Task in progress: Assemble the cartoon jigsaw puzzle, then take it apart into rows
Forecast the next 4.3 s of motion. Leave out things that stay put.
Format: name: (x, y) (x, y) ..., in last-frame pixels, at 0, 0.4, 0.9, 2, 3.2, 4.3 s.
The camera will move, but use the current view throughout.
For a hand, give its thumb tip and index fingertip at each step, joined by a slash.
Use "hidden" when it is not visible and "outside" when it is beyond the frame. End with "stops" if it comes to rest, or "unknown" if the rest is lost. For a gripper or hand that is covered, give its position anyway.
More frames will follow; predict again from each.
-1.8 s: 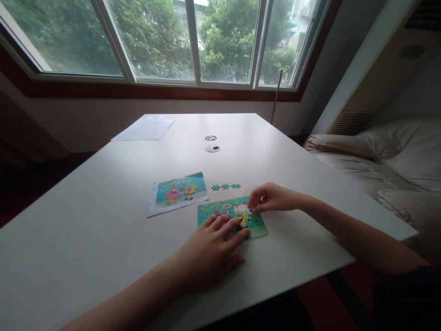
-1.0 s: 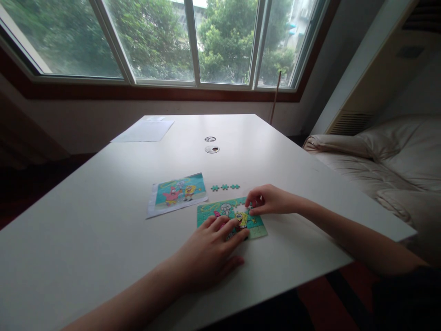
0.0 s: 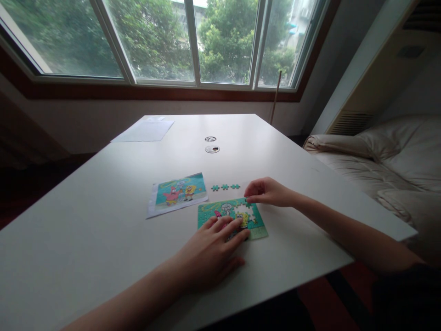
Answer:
teal jigsaw piece: (236, 187) (236, 187) (236, 187) (239, 184) (249, 211) hidden
left hand: (241, 260)/(251, 235) (242, 261)/(252, 235) (242, 261)/(252, 236) (242, 261)/(251, 235) (252, 269)/(258, 240) (249, 265)/(251, 235)
right hand: (248, 203)/(246, 199) (243, 207)/(242, 203) (244, 203)/(242, 200) (242, 188)/(238, 184) (251, 215)/(250, 210) (227, 192)/(225, 186)

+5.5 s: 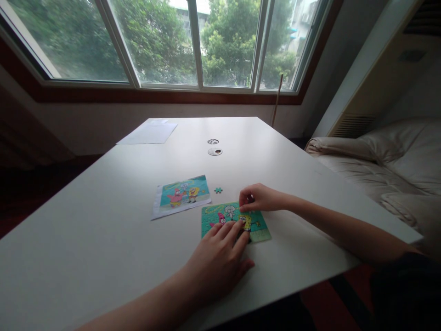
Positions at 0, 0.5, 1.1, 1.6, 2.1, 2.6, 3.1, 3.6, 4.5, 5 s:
cartoon jigsaw puzzle: (236, 224) (236, 224) (236, 224) (236, 224) (236, 224) (236, 224) (236, 224) (236, 224) (236, 227) (259, 218)
teal jigsaw piece: (218, 190) (217, 191) (251, 205) (251, 206) (251, 206) hidden hidden hidden hidden hidden
left hand: (251, 262)/(251, 235) (250, 262)/(251, 236) (256, 256)/(258, 231) (255, 255)/(258, 231) (255, 258)/(258, 231) (249, 259)/(257, 230) (195, 244)/(200, 214) (199, 245)/(202, 216) (196, 251)/(205, 235) (231, 259)/(240, 237)
right hand: (241, 211)/(242, 209) (220, 195)/(218, 190) (254, 208)/(254, 206) (252, 208)/(252, 207) (251, 210)/(252, 204) (252, 208)/(252, 204) (270, 233)/(255, 202) (269, 236)/(255, 202) (267, 233)/(255, 200) (288, 224)/(273, 198)

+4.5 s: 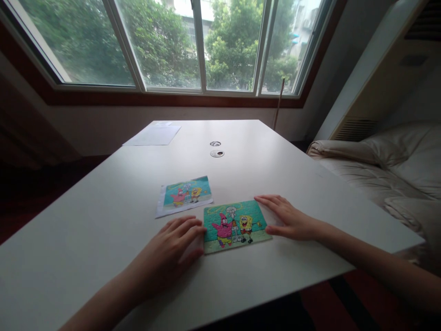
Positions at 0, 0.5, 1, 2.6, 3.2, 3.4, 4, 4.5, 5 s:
cartoon jigsaw puzzle: (237, 226) (259, 218) (309, 195) (321, 194) stops
cartoon reference picture sheet: (185, 196) (185, 196) (185, 196) hidden (298, 168) stops
left hand: (199, 248)/(208, 233) (233, 256)/(241, 236) (305, 224)/(297, 205) (226, 208)/(224, 192) (232, 203)/(220, 186) (230, 198)/(219, 183) unknown
right hand: (267, 233)/(256, 200) (288, 225)/(274, 200) (333, 199)/(322, 185) unknown

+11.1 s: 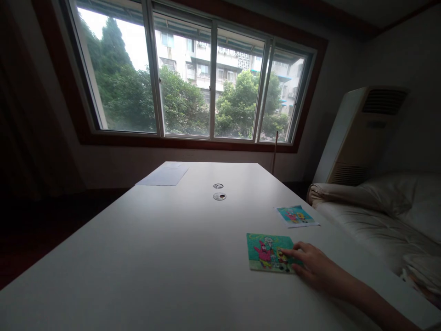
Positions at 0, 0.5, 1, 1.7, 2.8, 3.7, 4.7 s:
cartoon jigsaw puzzle: (271, 253) (220, 242) (211, 229) (201, 233) (195, 235) (202, 229) (201, 228)
right hand: (295, 266)/(282, 253) (236, 261)/(230, 231) (219, 234)/(215, 218) (203, 219)/(201, 218) (197, 225)/(195, 218) (202, 223)/(200, 219) (203, 223)/(200, 214)

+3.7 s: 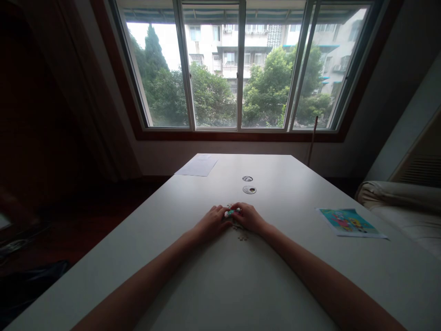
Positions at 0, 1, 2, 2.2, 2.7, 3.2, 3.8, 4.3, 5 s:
left hand: (231, 223)/(231, 214) (228, 227)/(227, 208) (227, 212)/(230, 211) (230, 212)/(230, 211) (226, 210)/(227, 211) (215, 234)/(217, 219) (221, 222)/(222, 218) (224, 217)/(225, 216) (226, 217)/(234, 216)
right hand: (233, 215)/(231, 210) (234, 215)/(231, 205) (233, 212)/(230, 207) (230, 216)/(231, 208) (230, 213)/(229, 210) (238, 235)/(232, 210) (234, 223)/(232, 217) (238, 217)/(235, 218) (240, 224)/(238, 220)

